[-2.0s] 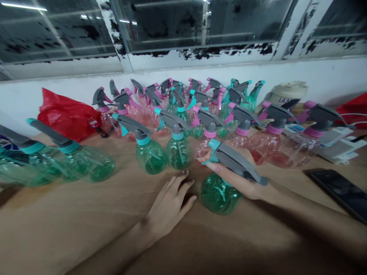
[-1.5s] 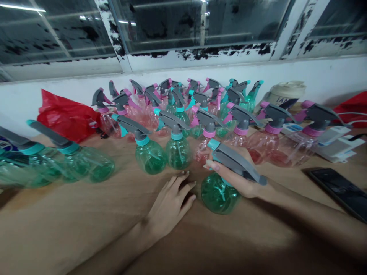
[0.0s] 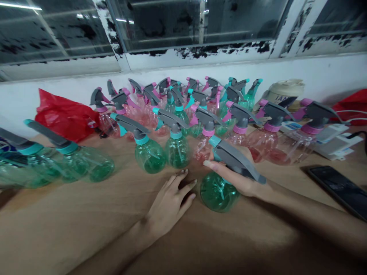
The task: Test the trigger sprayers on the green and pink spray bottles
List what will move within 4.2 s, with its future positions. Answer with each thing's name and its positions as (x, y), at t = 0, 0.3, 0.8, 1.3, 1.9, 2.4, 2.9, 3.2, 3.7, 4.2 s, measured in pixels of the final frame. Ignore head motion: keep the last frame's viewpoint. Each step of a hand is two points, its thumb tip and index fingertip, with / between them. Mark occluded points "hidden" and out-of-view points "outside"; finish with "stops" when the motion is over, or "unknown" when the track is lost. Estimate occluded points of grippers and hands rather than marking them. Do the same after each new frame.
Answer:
green spray bottle with grey and teal trigger: (221, 180) (222, 179) (221, 180) (221, 180) (221, 180) (221, 180) (222, 180) (222, 180) (217, 180) (188, 195)
left hand: (193, 194)/(197, 184) (192, 194)/(197, 183) (192, 194)/(197, 182) (192, 195)/(196, 183) (192, 195)/(197, 183) (192, 195)/(196, 182) (192, 193)/(197, 183) (191, 192)/(198, 183) (203, 213)/(199, 178) (193, 223)/(180, 186)
right hand: (205, 165)/(212, 166) (207, 166)/(209, 166) (210, 170)/(200, 154) (209, 167)/(205, 166) (207, 167)/(203, 163) (209, 169)/(199, 157) (206, 166)/(205, 167) (205, 166)/(210, 170) (205, 182)/(200, 164) (173, 208)/(175, 171)

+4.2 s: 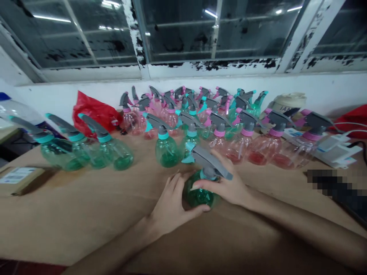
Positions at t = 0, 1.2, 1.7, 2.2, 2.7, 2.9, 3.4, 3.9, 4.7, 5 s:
green spray bottle with grey and teal trigger: (202, 181) (137, 153) (137, 151) (137, 151) (139, 150) (139, 148) (138, 146) stops
green spray bottle with grey and teal trigger: (166, 144) (166, 144) (166, 144) (166, 144) (166, 147) (166, 150) (176, 162) (200, 174) (246, 188) (242, 183)
right hand: (192, 185)/(193, 159) (129, 158)/(147, 137) (155, 158)/(164, 152) (161, 148)/(171, 135) (158, 155)/(171, 141) (157, 160)/(172, 144) (168, 175)/(185, 157) (197, 186)/(205, 163) (241, 183)/(237, 163) (232, 172)/(233, 158)

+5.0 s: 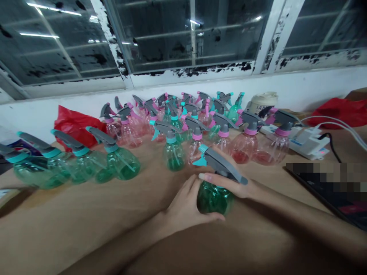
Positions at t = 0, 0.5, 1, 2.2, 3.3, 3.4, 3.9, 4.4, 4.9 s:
green spray bottle with grey and teal trigger: (216, 187) (210, 185) (214, 178) (214, 171) stops
left hand: (223, 220)/(209, 174) (219, 221)/(205, 174) (212, 212)/(203, 175) (200, 201)/(198, 181) (199, 199)/(198, 181) stops
right hand: (202, 178)/(203, 164) (198, 173)/(197, 164) (203, 170)/(204, 168) (205, 165)/(203, 161) (204, 161)/(208, 163) (204, 162)/(207, 163) (204, 162)/(199, 155) (204, 161)/(203, 161) (204, 163)/(203, 159)

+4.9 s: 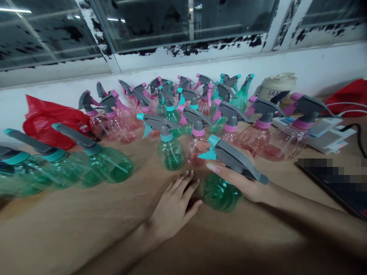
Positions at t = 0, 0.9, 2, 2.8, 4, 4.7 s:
green spray bottle with grey and teal trigger: (224, 180) (227, 178) (226, 178) (227, 185) (229, 199) hidden
left hand: (200, 202)/(199, 181) (200, 202)/(198, 181) (200, 201)/(199, 181) (200, 201)/(200, 181) (199, 202)/(199, 183) (205, 247)/(192, 193)
right hand: (209, 168)/(207, 163) (212, 163)/(211, 163) (216, 166)/(213, 161) (210, 176)/(200, 154) (208, 178)/(205, 172) (179, 225)/(171, 192)

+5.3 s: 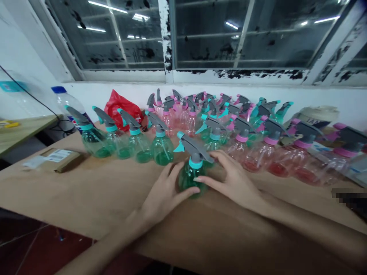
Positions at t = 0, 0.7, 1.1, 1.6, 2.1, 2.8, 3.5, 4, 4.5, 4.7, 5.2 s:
green spray bottle with grey and teal trigger: (194, 170) (187, 150) (187, 146) (186, 144) (186, 143) stops
green spray bottle with grey and teal trigger: (214, 141) (214, 141) (212, 142) (217, 151) (225, 160) (242, 177) (272, 201) (286, 197) (273, 185) stops
left hand: (197, 188)/(188, 161) (189, 162)/(180, 142) (188, 158)/(179, 139) (187, 155)/(177, 136) (188, 155)/(181, 136) (246, 202)/(232, 168) (292, 233)/(271, 195) (273, 217)/(262, 181) (231, 180)/(236, 174) (228, 180)/(232, 172) (227, 181)/(230, 174)
right hand: (198, 178)/(203, 157) (226, 130)/(227, 124) (208, 123)/(216, 122) (217, 128)/(229, 134) (227, 138)/(238, 142) (253, 155)/(270, 165) (294, 207)/(281, 168) (286, 175)/(279, 166) (273, 165)/(268, 161) (274, 165)/(264, 161) (271, 167)/(267, 161)

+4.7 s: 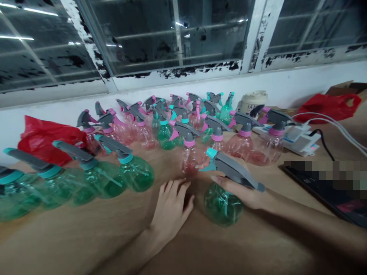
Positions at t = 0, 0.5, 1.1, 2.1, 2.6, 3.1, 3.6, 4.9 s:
green spray bottle with grey and teal trigger: (224, 193) (224, 192) (218, 184) (217, 186) (218, 186) (218, 186) (218, 186) hidden
right hand: (214, 178)/(205, 175) (213, 180)/(209, 174) (204, 171)/(198, 162) (204, 168)/(208, 173) (207, 173)/(201, 170) (206, 174)/(195, 164) (201, 173)/(202, 171) unknown

